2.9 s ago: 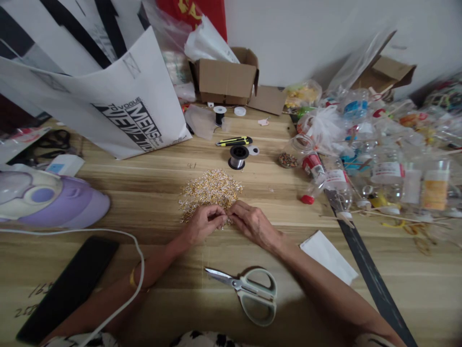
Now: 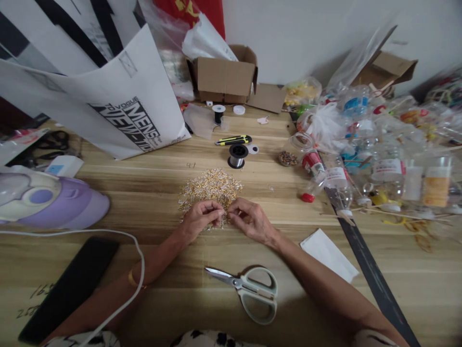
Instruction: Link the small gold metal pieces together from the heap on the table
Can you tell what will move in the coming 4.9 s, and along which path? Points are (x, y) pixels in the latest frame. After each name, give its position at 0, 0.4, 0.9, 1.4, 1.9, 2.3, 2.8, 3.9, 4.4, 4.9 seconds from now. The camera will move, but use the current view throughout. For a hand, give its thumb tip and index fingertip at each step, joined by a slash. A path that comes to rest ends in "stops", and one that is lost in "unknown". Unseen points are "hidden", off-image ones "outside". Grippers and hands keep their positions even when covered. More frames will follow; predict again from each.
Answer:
left hand: (226, 211)/(222, 215) (226, 214)/(223, 216) (229, 216)/(226, 219) (227, 213)/(226, 219) (225, 209)/(225, 219) (228, 213)/(226, 216) (227, 213)/(225, 208) (229, 217)/(226, 219) (230, 214)/(227, 222) (231, 221)/(230, 220)
right hand: (231, 215)/(229, 217) (228, 215)/(228, 217) (229, 214)/(230, 218) (229, 214)/(230, 218) (228, 215)/(229, 219) (228, 215)/(229, 219) (232, 212)/(231, 215) (239, 206)/(236, 208) stops

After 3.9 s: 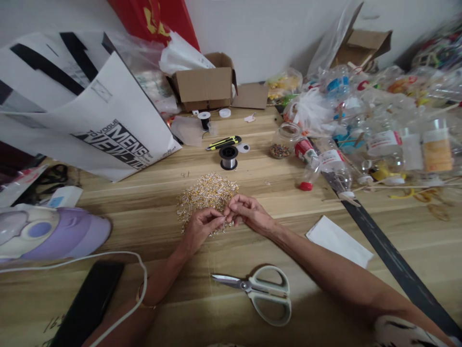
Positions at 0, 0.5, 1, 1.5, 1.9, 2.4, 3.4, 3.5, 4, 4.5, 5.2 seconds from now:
left hand: (226, 219)/(224, 222) (226, 217)/(225, 225) (229, 223)/(228, 222) (227, 222)/(227, 226) (226, 220)/(224, 226) (223, 219)/(223, 223) (225, 220)/(224, 225) (224, 219)/(222, 224) (225, 218)/(224, 222) (227, 219)/(217, 214) (228, 218)/(217, 217)
right hand: (232, 207)/(231, 210) (231, 207)/(232, 209) (233, 207)/(232, 208) (233, 206)/(232, 207) (233, 206)/(232, 206) (231, 210)/(231, 211) (228, 213)/(229, 215) (228, 215)/(229, 216) (227, 215)/(228, 217) (226, 223)/(222, 220) (226, 221)/(225, 221)

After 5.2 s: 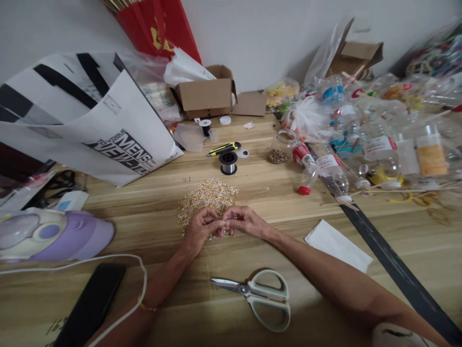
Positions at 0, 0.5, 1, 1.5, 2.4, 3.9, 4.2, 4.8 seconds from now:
small linked gold metal pieces: (225, 224) (225, 223) (225, 224) (216, 228) (223, 224) stops
left hand: (226, 222)/(216, 220) (226, 221)/(217, 220) (227, 221)/(218, 221) (219, 213)/(221, 218) (227, 223)/(225, 222) (222, 220)/(221, 223) (223, 221)/(222, 226) (226, 226)/(225, 228)
right hand: (225, 224)/(224, 225) (225, 224)/(224, 223) (223, 233)/(225, 226) (220, 238)/(222, 233) (224, 223)/(225, 224) (226, 225)/(226, 224) (227, 221)/(229, 224) (226, 219)/(228, 222)

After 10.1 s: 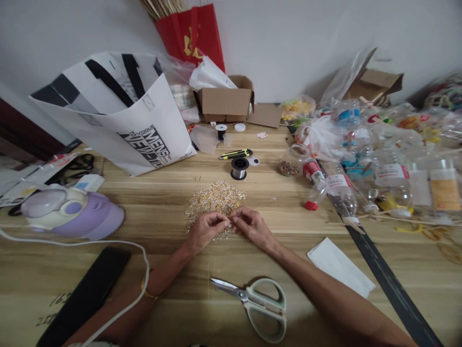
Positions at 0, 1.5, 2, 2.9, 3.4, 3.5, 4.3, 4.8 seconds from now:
left hand: (231, 223)/(229, 226) (228, 223)/(229, 226) (228, 223)/(229, 226) (227, 222)/(228, 224) (229, 223)/(229, 226) (229, 223)/(230, 227) (226, 218)/(225, 224) (225, 215)/(223, 221)

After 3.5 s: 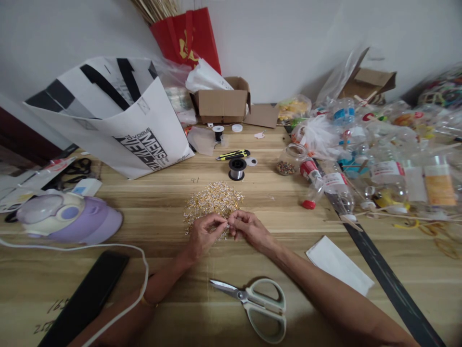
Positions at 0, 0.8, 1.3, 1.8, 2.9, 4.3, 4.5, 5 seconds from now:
left hand: (227, 224)/(228, 228) (223, 219)/(223, 225) (223, 217)/(221, 222) (223, 219)/(222, 224) (221, 216)/(221, 221) (229, 227)/(230, 231) (227, 225)/(227, 228) (227, 222)/(226, 224)
right hand: (229, 221)/(230, 224) (228, 222)/(231, 226) (228, 222)/(232, 227) (232, 218)/(235, 222) (232, 215)/(233, 218) (228, 220)/(232, 223) (238, 221)/(242, 228) (268, 319)/(240, 287)

